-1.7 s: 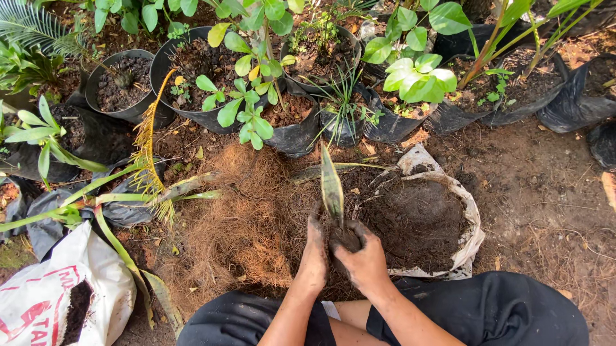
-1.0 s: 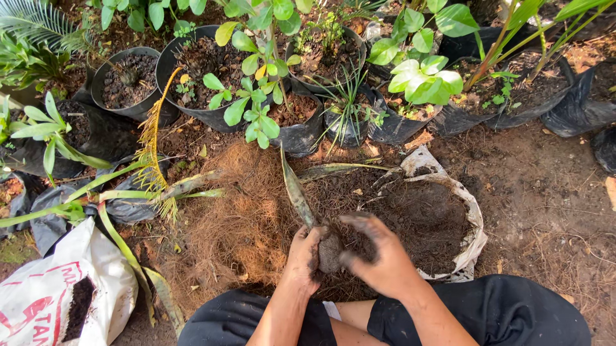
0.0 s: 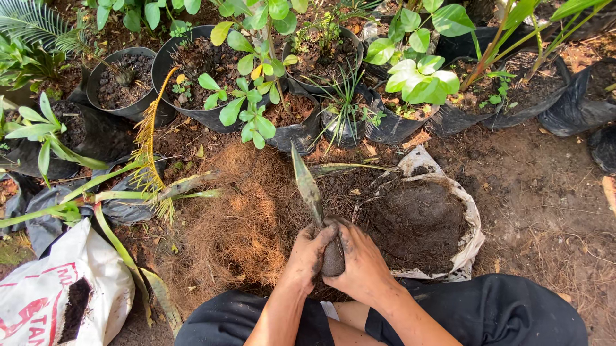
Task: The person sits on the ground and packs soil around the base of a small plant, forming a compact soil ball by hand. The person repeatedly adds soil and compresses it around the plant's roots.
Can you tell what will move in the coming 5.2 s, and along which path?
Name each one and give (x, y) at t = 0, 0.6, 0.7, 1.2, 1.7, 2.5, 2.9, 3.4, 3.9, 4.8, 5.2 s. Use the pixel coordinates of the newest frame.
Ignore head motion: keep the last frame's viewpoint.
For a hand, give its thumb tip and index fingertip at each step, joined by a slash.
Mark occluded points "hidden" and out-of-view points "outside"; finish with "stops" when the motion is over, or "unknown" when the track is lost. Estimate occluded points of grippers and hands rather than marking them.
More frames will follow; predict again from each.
snake plant with soil ball: (331, 248) (331, 229) (328, 231) (327, 238) (326, 241) (347, 234) (329, 243) (325, 241) (347, 233) (341, 244) (329, 240)
left hand: (333, 225)/(337, 225) (343, 237)/(320, 206) (338, 234)/(329, 211) (312, 225)/(314, 212) (321, 224)/(320, 215) (317, 230)/(311, 209) (326, 227)/(327, 222) (312, 227)/(319, 221) (315, 226)/(313, 199) (334, 227)/(332, 221) (325, 224)/(328, 220)
right hand: (325, 277)/(333, 217) (335, 259)/(340, 216) (332, 271)/(339, 217) (331, 272)/(332, 226) (331, 258)/(328, 235) (335, 245)/(337, 234) (341, 246)/(337, 213) (345, 261)/(339, 212) (332, 250)/(339, 223) (325, 269)/(338, 220) (333, 262)/(335, 210)

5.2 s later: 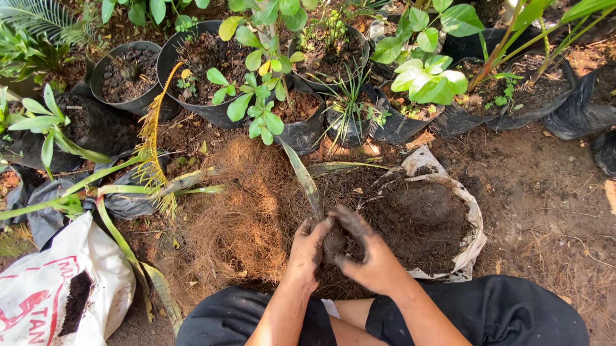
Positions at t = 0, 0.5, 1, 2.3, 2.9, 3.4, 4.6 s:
snake plant with soil ball: (332, 238) (324, 238) (322, 230) (335, 228) (331, 232) (335, 222) (335, 222)
left hand: (328, 221)/(330, 219) (310, 222)/(320, 219) (306, 219)/(319, 217) (316, 220)/(318, 211) (330, 213)/(322, 205) (354, 230)/(337, 212) (344, 223)/(331, 211)
right hand: (335, 260)/(338, 208) (337, 233)/(326, 214) (328, 246)/(323, 213) (329, 247)/(329, 214) (331, 258)/(338, 198) (328, 259)/(335, 214) (331, 257)/(340, 210)

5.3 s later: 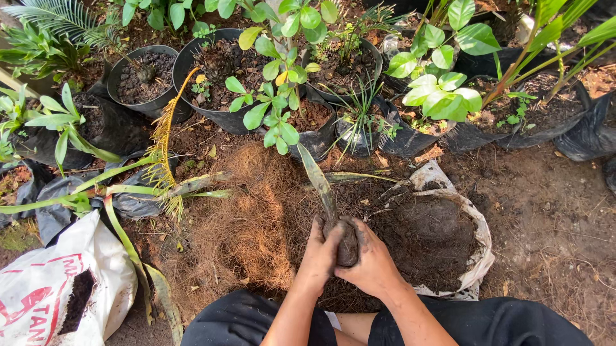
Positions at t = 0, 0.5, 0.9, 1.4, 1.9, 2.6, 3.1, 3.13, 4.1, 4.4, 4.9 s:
snake plant with soil ball: (345, 238) (337, 237) (341, 239) (340, 238) (343, 239) (335, 241) (338, 234) (338, 235) (328, 242) (337, 228) (338, 221)
left hand: (340, 227)/(329, 217) (330, 225)/(328, 215) (332, 230)/(330, 218) (343, 239)/(340, 225) (330, 227)/(340, 222) (325, 228)/(328, 222) (318, 221)/(332, 220) (318, 221)/(331, 219) (324, 221)/(324, 223) (314, 220)/(326, 214) (300, 209)/(310, 205)
right hand: (333, 270)/(345, 219) (348, 253)/(342, 216) (332, 264)/(339, 222) (328, 285)/(335, 225) (328, 283)/(337, 223) (350, 265)/(335, 215) (333, 261)/(338, 217) (336, 259)/(339, 216) (354, 238)/(352, 222) (331, 244)/(335, 217) (335, 220)/(334, 213)

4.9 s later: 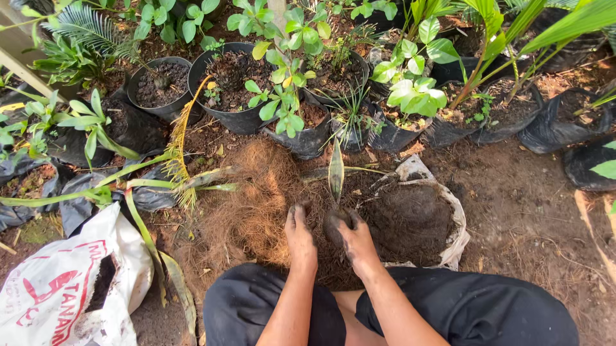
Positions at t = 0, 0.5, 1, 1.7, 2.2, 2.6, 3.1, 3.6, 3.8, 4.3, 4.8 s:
snake plant with soil ball: (336, 221) (335, 225) (326, 235) (340, 236) (329, 240) (338, 230) (335, 242) (342, 236) (344, 237) (336, 250) (336, 245)
left hand: (298, 209)/(308, 205) (296, 220)/(303, 214) (313, 223)/(316, 221) (322, 227)/(324, 217) (330, 224)/(328, 226) (315, 223)/(326, 215) (329, 227)/(336, 225) (330, 223)/(341, 218) (336, 225)/(344, 222) (337, 229)/(341, 229) (323, 223)/(333, 218)
right hand: (332, 219)/(332, 213) (334, 225)/(338, 214) (328, 244)/(327, 225) (332, 248)/(333, 226) (337, 232)/(342, 208) (332, 240)/(335, 221) (343, 235)/(348, 219) (327, 270)/(341, 218) (331, 266)/(346, 222) (329, 281)/(339, 208) (326, 283)/(341, 204)

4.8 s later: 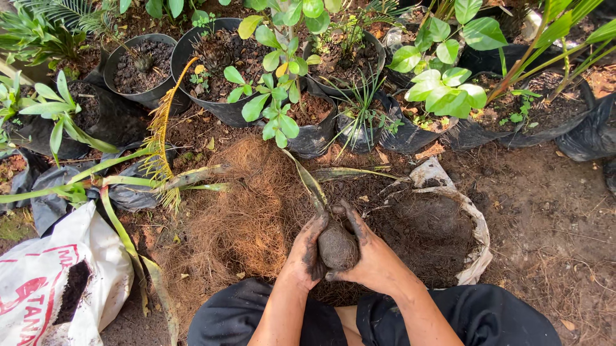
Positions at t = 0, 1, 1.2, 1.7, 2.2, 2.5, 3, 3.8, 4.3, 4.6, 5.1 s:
snake plant with soil ball: (337, 240) (330, 236) (338, 240) (330, 231) (326, 232) (330, 232) (328, 235) (350, 232) (352, 231) (338, 229) (345, 232)
left hand: (324, 217)/(334, 212) (322, 213)/(332, 214) (331, 223)/(336, 222) (321, 210)/(329, 207) (320, 217)/(322, 213) (322, 218)/(325, 215) (315, 217)/(326, 218) (333, 220)/(346, 211) (334, 221)/(328, 200) (332, 218)/(320, 207) (329, 220)/(338, 212)
right hand: (326, 279)/(343, 197) (321, 271)/(337, 202) (322, 269)/(336, 206) (323, 255)/(333, 211) (330, 247)/(332, 215) (328, 245)/(330, 215) (339, 255)/(328, 217) (336, 246)/(349, 219) (357, 232)/(353, 218) (350, 241)/(347, 220) (344, 243)/(350, 215)

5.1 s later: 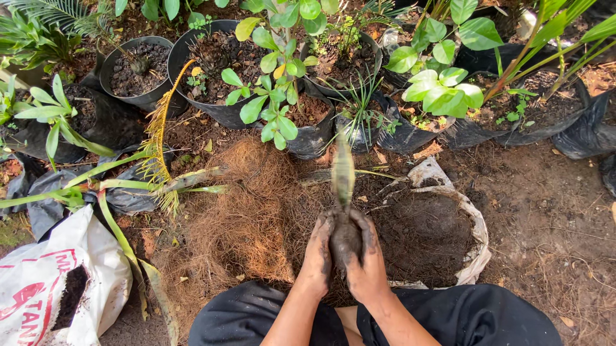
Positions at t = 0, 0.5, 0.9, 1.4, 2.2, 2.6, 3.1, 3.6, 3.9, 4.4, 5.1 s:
snake plant with soil ball: (345, 233) (350, 228) (335, 240) (354, 239) (352, 233) (356, 234) (338, 231) (342, 240) (346, 246) (333, 241) (337, 242)
left hand: (328, 221)/(337, 212) (338, 222)/(334, 203) (340, 226)/(338, 224) (334, 218)/(337, 207) (337, 219)/(343, 204) (338, 218)/(343, 208) (321, 213)/(337, 212) (323, 212)/(341, 212) (347, 226)/(351, 220) (328, 219)/(339, 221) (322, 214)/(338, 221)
right hand: (343, 244)/(349, 215) (348, 232)/(349, 216) (346, 232)/(348, 208) (363, 231)/(355, 221) (353, 225)/(349, 217) (371, 221)/(357, 212) (351, 227)/(347, 211) (357, 231)/(341, 229) (362, 231)/(365, 218) (321, 278)/(332, 211) (325, 272)/(334, 225)

